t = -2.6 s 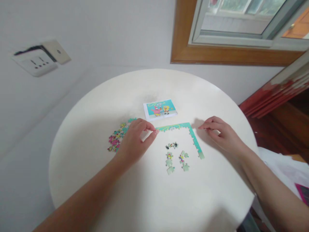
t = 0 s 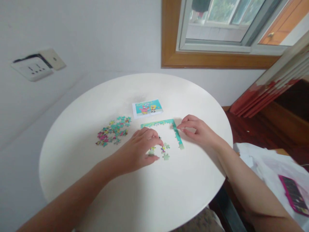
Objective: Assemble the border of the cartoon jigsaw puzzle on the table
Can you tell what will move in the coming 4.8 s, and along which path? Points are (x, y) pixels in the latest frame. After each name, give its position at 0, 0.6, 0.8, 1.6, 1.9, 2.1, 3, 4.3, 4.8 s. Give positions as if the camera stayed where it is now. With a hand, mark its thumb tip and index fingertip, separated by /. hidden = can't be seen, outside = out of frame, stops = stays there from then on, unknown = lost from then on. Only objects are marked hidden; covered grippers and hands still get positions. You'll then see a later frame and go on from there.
light green edge jigsaw piece: (166, 146) (167, 146) (166, 147) (169, 148) (170, 147) (171, 147) (176, 148) (178, 148) (178, 147)
left hand: (156, 155)/(162, 147) (154, 156)/(163, 151) (159, 160)/(166, 156) (157, 157)/(164, 155) (159, 157)/(165, 154) (158, 157)/(164, 154) (162, 159)/(170, 153) (167, 161)/(175, 151) (168, 160)/(177, 151)
right hand: (185, 131)/(177, 130) (171, 150)/(163, 144) (170, 150)/(163, 145) (175, 145)/(169, 148) (171, 149)/(168, 146) (175, 148)/(169, 147) (178, 151)/(176, 149) (179, 151)/(177, 148) (181, 149)/(179, 146)

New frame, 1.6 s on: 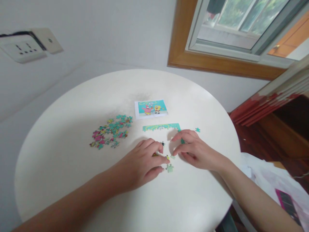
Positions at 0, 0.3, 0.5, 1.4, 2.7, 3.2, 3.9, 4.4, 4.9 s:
light green edge jigsaw piece: (173, 157) (174, 155) (175, 155) (181, 157) (183, 158) stops
left hand: (160, 167)/(168, 164) (162, 167)/(169, 164) (162, 167)/(168, 164) (166, 169)/(175, 163) (171, 172)/(181, 162) (172, 171)/(182, 161) (175, 174)/(182, 161) (174, 173)/(182, 161) (156, 150)/(167, 144)
right hand: (180, 153)/(173, 157) (176, 158)/(173, 154) (180, 157)/(174, 155) (183, 161)/(182, 158) (185, 161)/(183, 158) (186, 159)/(184, 155) (189, 158)/(185, 154) (188, 159)/(186, 158) (195, 137)/(190, 136)

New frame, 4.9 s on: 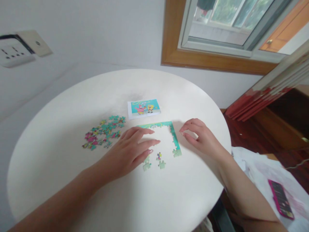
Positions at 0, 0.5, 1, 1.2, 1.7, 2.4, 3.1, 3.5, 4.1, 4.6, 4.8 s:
pale green edge jigsaw piece with dark tip: (162, 164) (162, 164) (162, 164) (162, 164) (162, 164) (162, 164) (162, 166) (162, 165) (165, 161) stops
left hand: (148, 149)/(159, 143) (142, 153)/(151, 151) (140, 158)/(147, 157) (139, 161)/(148, 159) (143, 168)/(150, 166) (150, 169)/(151, 166) (148, 168)/(149, 164) stops
right hand: (186, 134)/(181, 133) (184, 134)/(178, 135) (178, 147)/(171, 147) (176, 151)/(171, 151) (178, 147)/(172, 148) (175, 153)/(169, 153) (166, 173)/(162, 162) (166, 169)/(163, 163) (168, 167)/(165, 159) (169, 166)/(165, 161) (170, 165)/(166, 160)

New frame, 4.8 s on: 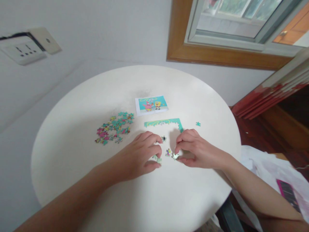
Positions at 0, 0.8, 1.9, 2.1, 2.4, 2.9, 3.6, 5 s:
pale green edge jigsaw piece with dark tip: (176, 156) (177, 153) (180, 150) stops
left hand: (159, 162)/(159, 159) (158, 162)/(159, 159) (158, 161)/(159, 158) (158, 161)/(159, 159) (158, 162)/(159, 159) (158, 162)/(159, 159) (149, 145)/(153, 146) (155, 148)/(156, 140)
right hand: (179, 160)/(175, 156) (181, 157)/(178, 153) (184, 156)/(181, 151) (185, 155)/(182, 150) (185, 155)/(181, 150) (189, 153)/(182, 153) (189, 146)/(181, 147) (168, 143)/(163, 135)

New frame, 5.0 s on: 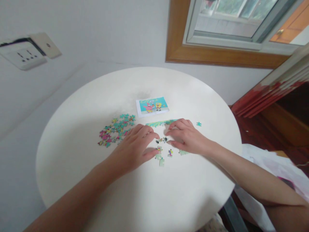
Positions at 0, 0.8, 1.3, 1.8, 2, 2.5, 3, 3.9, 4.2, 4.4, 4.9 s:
jigsaw piece with black shoe pattern: (159, 140) (158, 141) (159, 141) (161, 142) (160, 142) (164, 143) (165, 145) (174, 152) (180, 153) stops
left hand: (157, 148)/(158, 140) (156, 149)/(157, 141) (154, 145)/(156, 140) (155, 144)/(157, 143) (155, 143)/(158, 142) (155, 143)/(159, 143) (158, 145)/(160, 142) (172, 148)/(172, 150) (177, 148)/(177, 151) (175, 148)/(175, 151) (174, 150)/(174, 151)
right hand: (170, 143)/(165, 136) (171, 143)/(167, 137) (171, 142)/(169, 137) (168, 143)/(164, 137) (165, 145)/(161, 136) (167, 145)/(163, 140) (168, 147)/(165, 143) (187, 148)/(184, 151) (188, 150)/(187, 156) stops

